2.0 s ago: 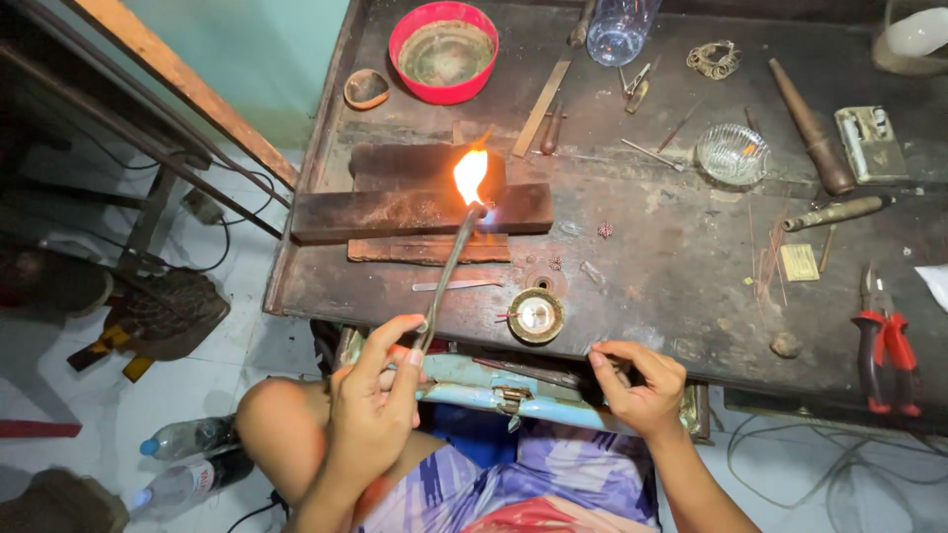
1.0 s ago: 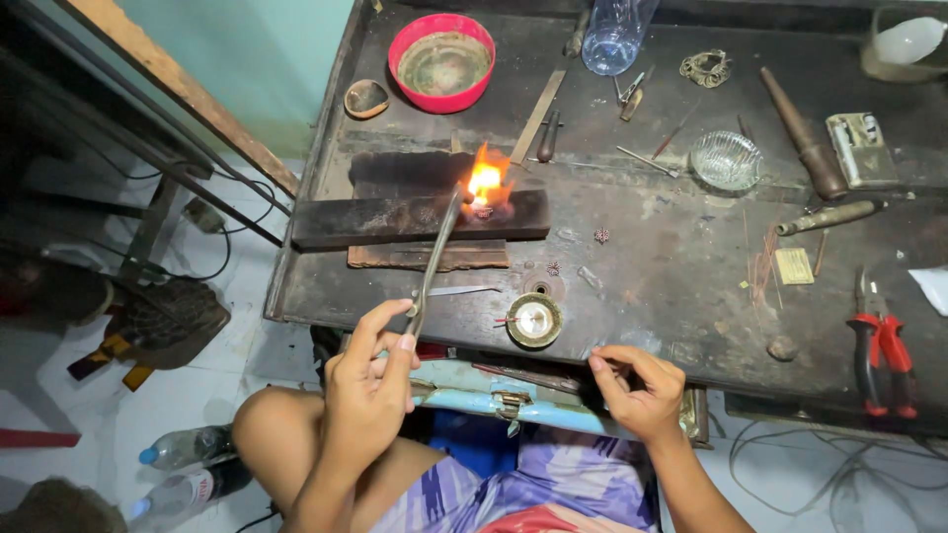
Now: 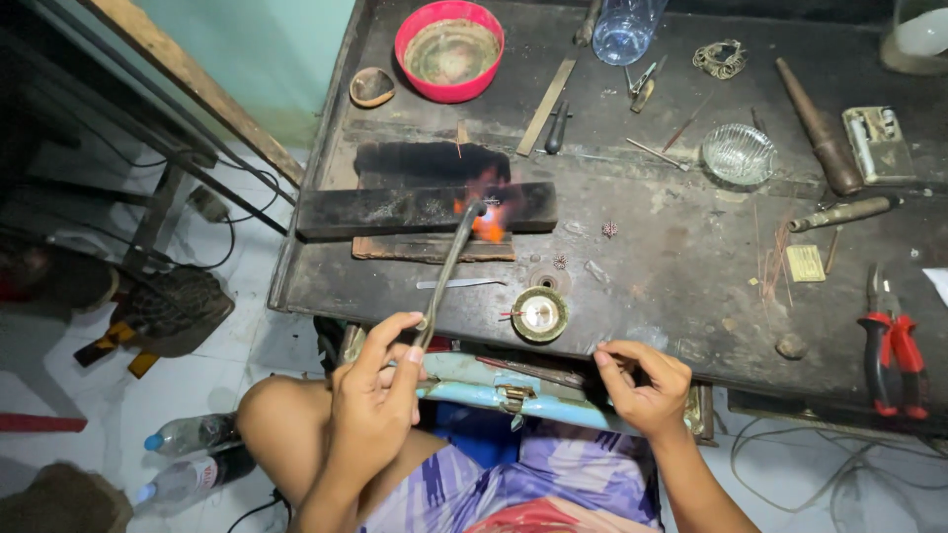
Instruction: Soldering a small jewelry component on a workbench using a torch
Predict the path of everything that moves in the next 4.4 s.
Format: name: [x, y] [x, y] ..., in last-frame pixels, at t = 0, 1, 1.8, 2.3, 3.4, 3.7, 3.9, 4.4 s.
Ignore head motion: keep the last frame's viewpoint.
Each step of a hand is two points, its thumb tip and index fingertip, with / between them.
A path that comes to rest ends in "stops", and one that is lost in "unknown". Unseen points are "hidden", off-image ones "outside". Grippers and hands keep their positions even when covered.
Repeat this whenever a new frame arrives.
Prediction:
metal soldering torch: [434, 306] [426, 303] [441, 302] [426, 287] [430, 311] [442, 304] [437, 288] [443, 299]
left hand: [414, 353]/[419, 318] [408, 350]/[411, 315] [418, 352]/[424, 317] [408, 331]/[413, 296] [412, 361]/[416, 327] [419, 353]/[429, 323] [417, 334]/[422, 301] [420, 349]/[427, 316]

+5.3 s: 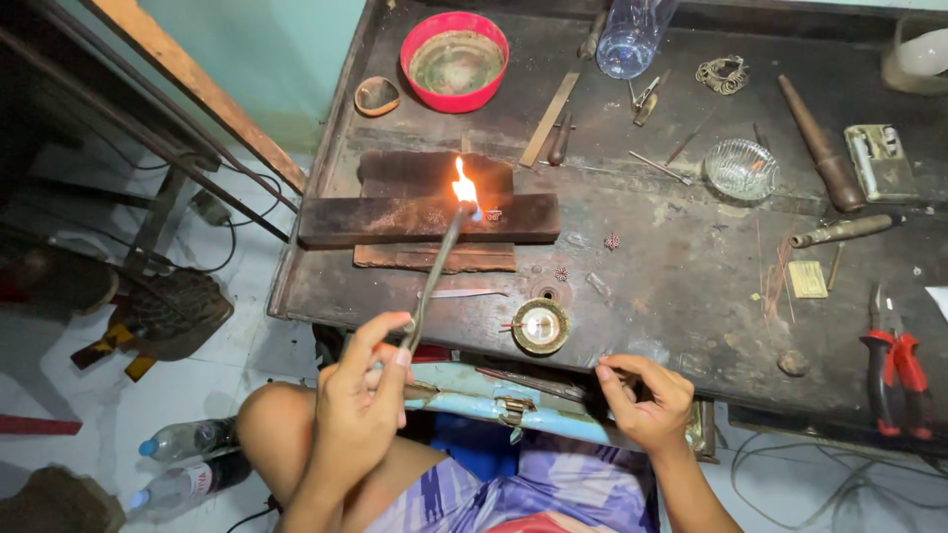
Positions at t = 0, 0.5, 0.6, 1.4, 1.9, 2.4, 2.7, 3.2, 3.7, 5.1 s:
metal soldering torch: [422, 306] [423, 299] [418, 307] [452, 309] [393, 306] [429, 322] [436, 324] [418, 291] [409, 315] [395, 281]
left hand: [402, 354]/[407, 320] [404, 347]/[405, 311] [398, 358]/[402, 322] [428, 355]/[439, 321] [381, 346]/[376, 312] [407, 372]/[412, 338] [414, 371]/[420, 339] [400, 334]/[402, 296] [390, 367]/[392, 330] [381, 315]/[380, 279]

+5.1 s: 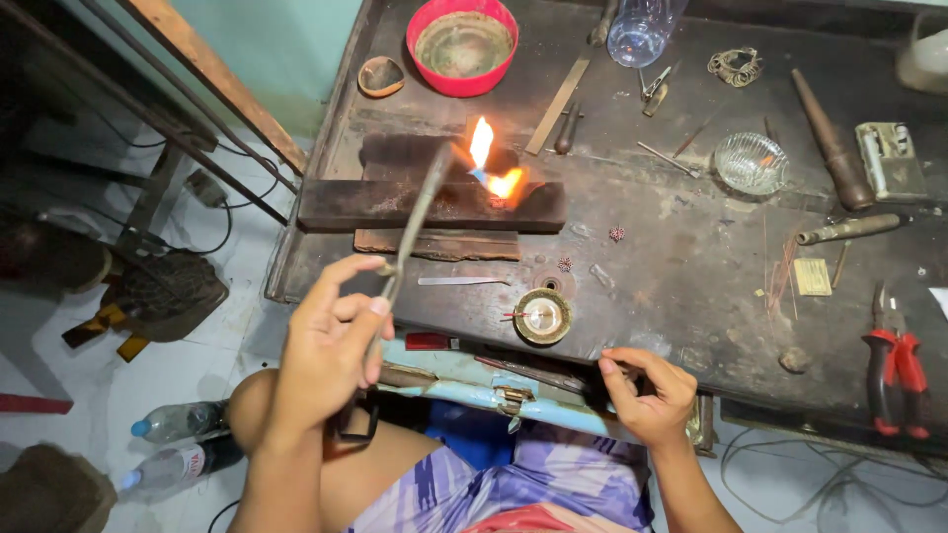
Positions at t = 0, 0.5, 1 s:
metal soldering torch: [398, 266] [408, 317] [472, 331]
left hand: [383, 301]/[383, 264] [397, 360]/[389, 325] [453, 375]/[464, 346]

